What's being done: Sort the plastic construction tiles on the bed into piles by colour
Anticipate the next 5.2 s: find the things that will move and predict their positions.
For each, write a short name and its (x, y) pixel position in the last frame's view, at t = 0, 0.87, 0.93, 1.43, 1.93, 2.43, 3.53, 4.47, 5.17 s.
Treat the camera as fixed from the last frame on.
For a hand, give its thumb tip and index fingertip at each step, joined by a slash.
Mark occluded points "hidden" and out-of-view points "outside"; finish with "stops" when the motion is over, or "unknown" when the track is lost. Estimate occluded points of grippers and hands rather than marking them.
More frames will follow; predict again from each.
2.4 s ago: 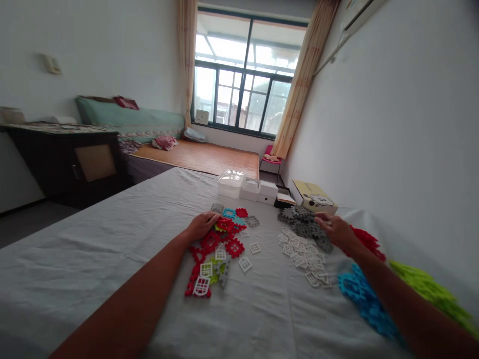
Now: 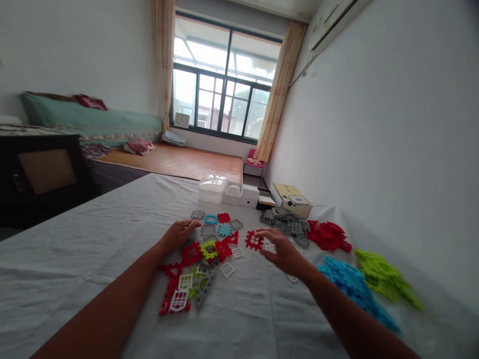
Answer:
red square lattice tile: (254, 240) (325, 229) (326, 229) hidden hidden hidden hidden hidden hidden
red open tile: (223, 249) (223, 249) (223, 249) (223, 249) (251, 240) (332, 230) hidden hidden hidden
red triangular tile: (233, 238) (233, 238) (233, 238) (233, 238) (233, 238) (233, 238) (230, 243) (322, 225) hidden
right hand: (264, 250)/(256, 236) (327, 228)/(329, 223) (328, 226)/(330, 222) (239, 249)/(231, 235) (252, 249)/(246, 234) (331, 233)/(331, 228) (227, 249)/(228, 239) (317, 222)/(319, 217) (216, 262)/(211, 259)

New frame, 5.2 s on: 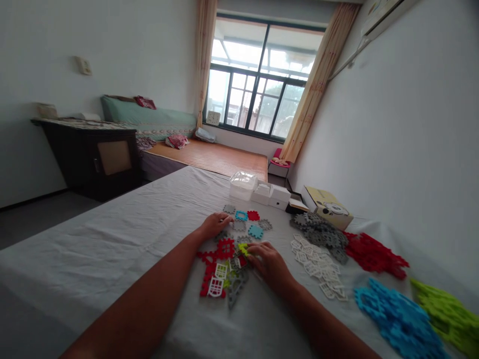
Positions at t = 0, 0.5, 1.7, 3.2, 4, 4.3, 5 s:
lime green square frame tile: (244, 248) (266, 250) (465, 316) hidden hidden hidden hidden
red solid square tile: (245, 259) (245, 259) (245, 259) (266, 252) (275, 254) (350, 268) hidden
right hand: (251, 256)/(245, 253) (268, 249)/(268, 236) (459, 308)/(464, 302) (271, 253)/(264, 246) (276, 267)/(273, 248) (349, 278)/(349, 254) (381, 247)/(387, 241)

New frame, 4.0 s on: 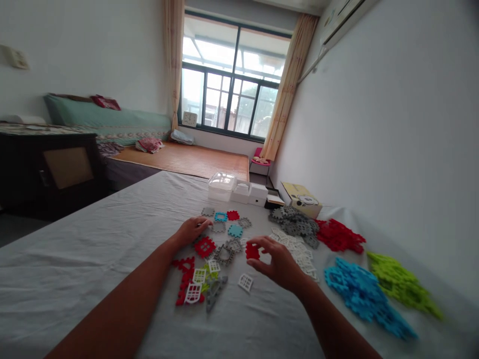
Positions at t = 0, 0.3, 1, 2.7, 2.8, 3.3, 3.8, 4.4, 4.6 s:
red solid square tile: (252, 251) (318, 253) hidden hidden hidden hidden hidden hidden hidden
red square window tile: (205, 246) (205, 246) (205, 246) (270, 277) (272, 276) (300, 233) (322, 221) hidden hidden
right hand: (251, 263)/(248, 245) (316, 261)/(316, 240) (343, 230)/(348, 224) (274, 272)/(270, 264) (276, 287)/(268, 268) (303, 245)/(298, 229) (317, 217)/(316, 215) (228, 221)/(230, 215) (235, 217)/(236, 218)

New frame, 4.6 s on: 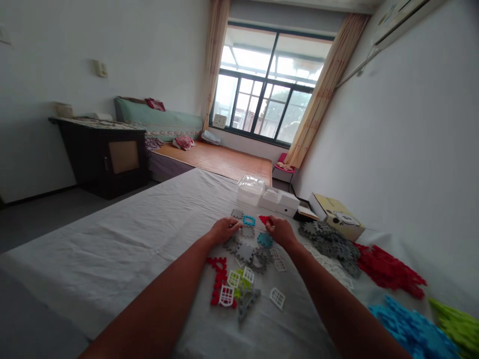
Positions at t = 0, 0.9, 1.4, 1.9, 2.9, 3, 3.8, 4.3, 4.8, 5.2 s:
small red solid square tile: (266, 220) (324, 265) hidden hidden hidden hidden hidden hidden hidden hidden
grey square frame tile: (257, 260) (257, 260) (257, 260) (257, 260) (257, 260) (257, 260) (257, 260) (257, 260) (257, 260) (266, 269)
grey square lattice tile: (264, 255) (264, 255) (264, 255) (264, 255) (264, 255) (264, 255) (264, 255) (264, 255) (264, 255) (269, 264)
right hand: (266, 223)/(266, 224) (329, 276)/(323, 260) (385, 244)/(390, 240) (280, 269)/(279, 260) (281, 264)/(275, 258) (286, 262)/(280, 259) (280, 308)/(273, 296) (300, 264)/(289, 262) (271, 276)/(262, 260) (282, 275)/(271, 264)

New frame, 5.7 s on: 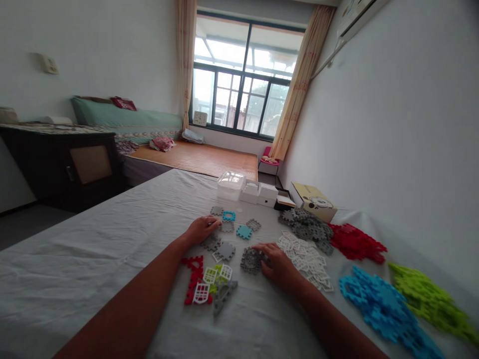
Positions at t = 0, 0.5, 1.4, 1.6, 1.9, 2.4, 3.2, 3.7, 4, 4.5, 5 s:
grey square frame tile: (251, 261) (252, 260) (268, 247) (304, 232) (312, 227) hidden hidden hidden hidden hidden hidden
grey square lattice tile: (253, 259) (252, 263) (252, 263) (252, 263) (252, 263) (252, 263) (310, 221) hidden hidden hidden hidden
light blue solid square tile: (244, 232) (244, 232) (244, 232) (244, 232) (244, 232) (244, 232) (244, 232) (243, 232) (241, 245) (268, 248) (282, 234)
right hand: (267, 264)/(252, 249) (258, 261)/(251, 250) (278, 245)/(276, 244) (308, 232)/(305, 231) (315, 227)/(312, 224) unknown

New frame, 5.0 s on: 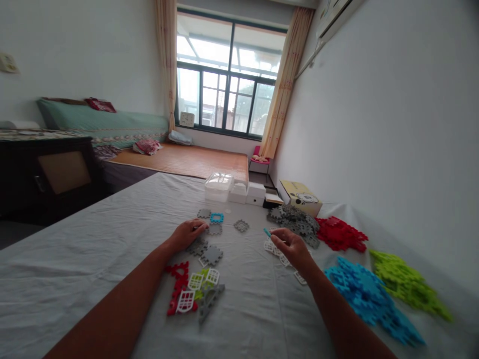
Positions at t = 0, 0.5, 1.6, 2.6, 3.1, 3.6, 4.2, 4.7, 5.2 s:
light blue solid square tile: (268, 233) (263, 240) (254, 253) (254, 257) (256, 252) (371, 242) (298, 214) (296, 218) (344, 240)
left hand: (207, 226)/(209, 230) (207, 227)/(210, 232) (207, 229)/(210, 232) (208, 236)/(213, 234) (208, 234)/(214, 233) (208, 231)/(213, 231) stops
right hand: (272, 238)/(271, 236) (268, 246)/(268, 245) (259, 260)/(259, 255) (258, 265)/(259, 258) (260, 260)/(257, 242) (369, 239)/(369, 239) (295, 214)/(296, 211) (294, 220)/(300, 213) (337, 245)/(336, 228)

